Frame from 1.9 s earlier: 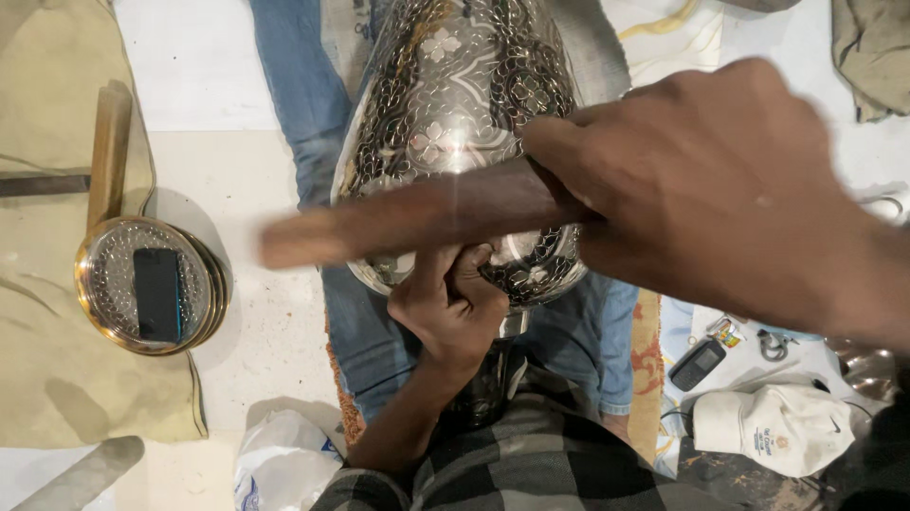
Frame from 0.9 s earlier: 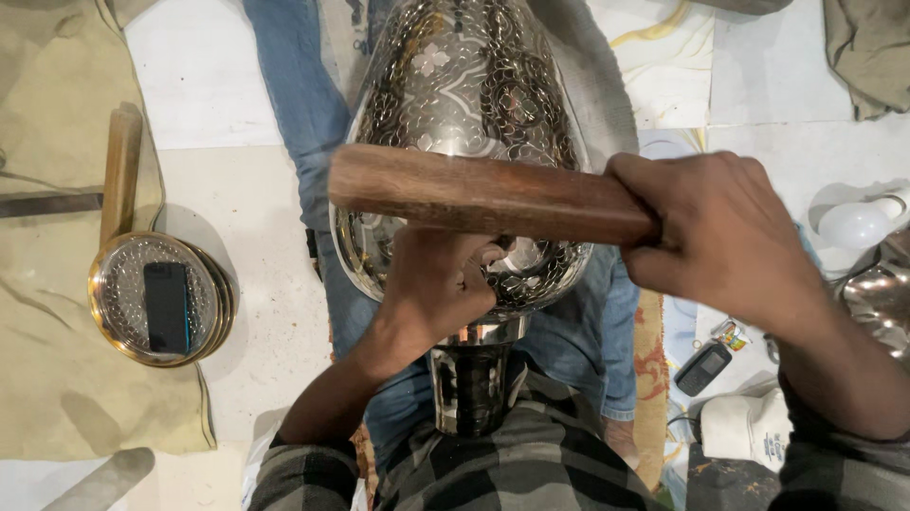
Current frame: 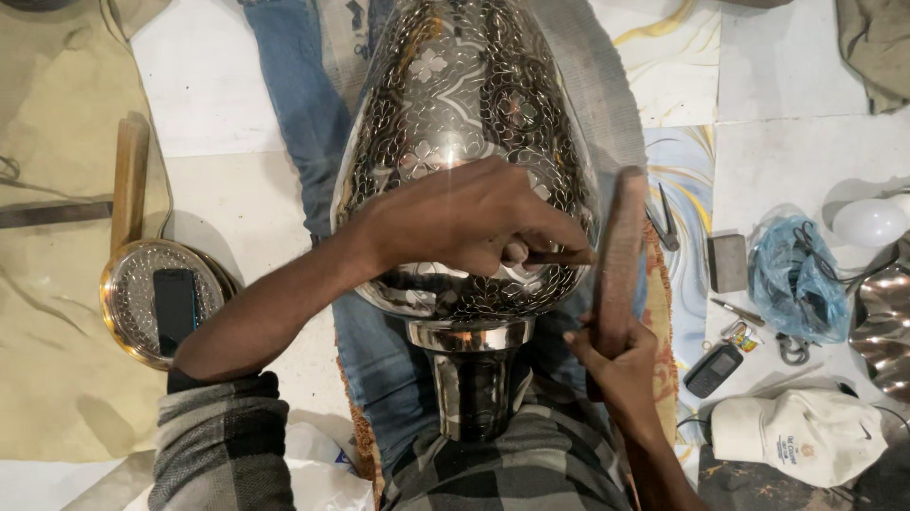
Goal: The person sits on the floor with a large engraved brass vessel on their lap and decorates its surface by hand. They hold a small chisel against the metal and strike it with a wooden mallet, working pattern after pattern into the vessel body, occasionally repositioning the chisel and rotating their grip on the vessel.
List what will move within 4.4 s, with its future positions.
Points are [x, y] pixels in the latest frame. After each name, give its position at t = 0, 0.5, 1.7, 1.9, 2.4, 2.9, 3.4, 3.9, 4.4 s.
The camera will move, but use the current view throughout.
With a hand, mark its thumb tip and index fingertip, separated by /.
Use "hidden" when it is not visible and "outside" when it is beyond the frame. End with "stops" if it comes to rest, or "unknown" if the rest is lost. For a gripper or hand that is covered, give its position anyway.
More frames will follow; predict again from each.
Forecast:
wooden mallet stick: [617, 277] [668, 226] [608, 165] [644, 169] [461, 147] [508, 192] [781, 162] [727, 215] [640, 133]
small metal chisel: [560, 258] [560, 248] [500, 209] [440, 224] [468, 244] [500, 243] [555, 250] [563, 254] [505, 235]
left hand: [525, 231]/[587, 245] [495, 251]/[570, 238] [474, 222]/[498, 196] [459, 246]/[450, 213] [460, 247]/[458, 219] [475, 254]/[501, 212] [490, 268]/[550, 234] [509, 248]/[576, 241] [474, 260]/[501, 216]
right hand: [574, 338]/[588, 325] [646, 293]/[653, 288] [643, 268]/[647, 246] [613, 269]/[625, 257] [592, 228]/[580, 187] [663, 235]/[663, 195] [665, 288]/[683, 277] [644, 302]/[658, 299] [663, 240]/[677, 215]

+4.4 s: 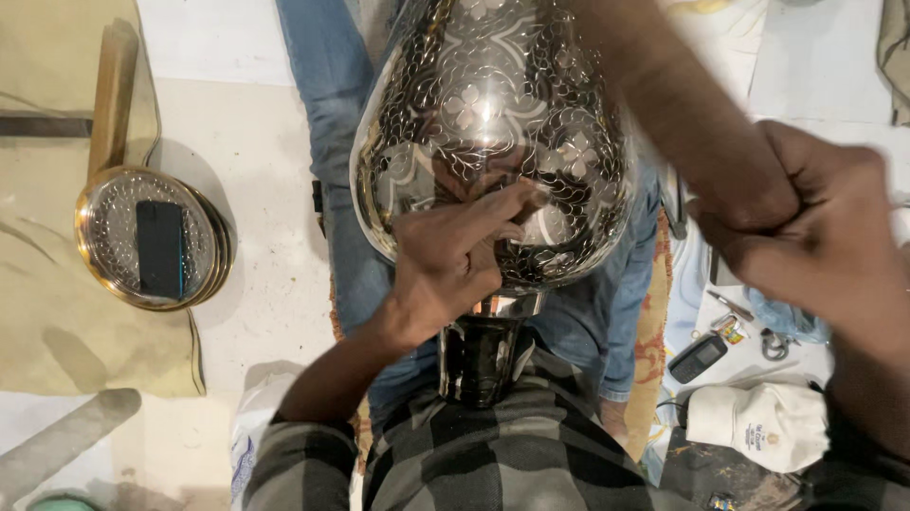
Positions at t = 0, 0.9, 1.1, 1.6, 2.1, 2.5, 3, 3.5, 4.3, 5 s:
wooden mallet stick: [685, 111] [572, 170] [787, 114] [634, 258] [653, 248] [601, 233] [751, 177] [686, 225] [649, 225] [657, 215]
small metal chisel: [529, 203] [537, 216] [361, 181] [320, 197] hidden hidden hidden hidden hidden hidden
small brown metal chisel: hidden hidden hidden hidden [511, 116] [536, 140] [553, 161] [561, 171] [565, 156] [577, 134]
large engraved brass vessel: [492, 149] [492, 149] [492, 149] [492, 149] [494, 144] [493, 138] stops
left hand: [492, 226]/[529, 182] [506, 219]/[540, 195] [375, 178]/[357, 153] [328, 196]/[308, 182] [493, 138]/[517, 90] [491, 154]/[557, 120] [498, 168]/[572, 147] [511, 169]/[576, 162] [539, 153]/[593, 142] [535, 141]/[599, 112]
right hand: [690, 225]/[709, 201] [705, 237]/[724, 189] [677, 223]/[693, 220] [593, 287]/[601, 274] [590, 294]/[608, 261] [569, 300]/[599, 266] [695, 282]/[768, 220] [645, 301]/[700, 248] [664, 307]/[690, 246] [628, 297]/[678, 246]

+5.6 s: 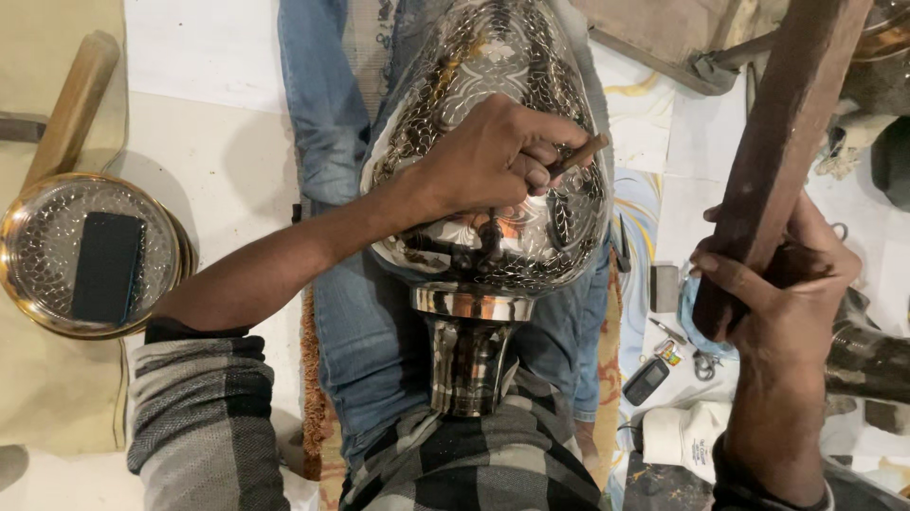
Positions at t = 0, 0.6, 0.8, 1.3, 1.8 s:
wooden mallet stick: [779, 156] [656, 258] [642, 289] [677, 281] [747, 174]
small brown metal chisel: [577, 156] [588, 197] [594, 202] [598, 208] [593, 171]
left hand: [541, 169]/[583, 155] [550, 196]/[590, 201] [550, 194]/[594, 213] [556, 199]/[591, 222] [540, 183]/[587, 172]
right hand: [696, 258]/[737, 191] [636, 340]/[672, 296] [594, 354]/[632, 301] [619, 336]/[674, 301] [675, 268]/[699, 227]

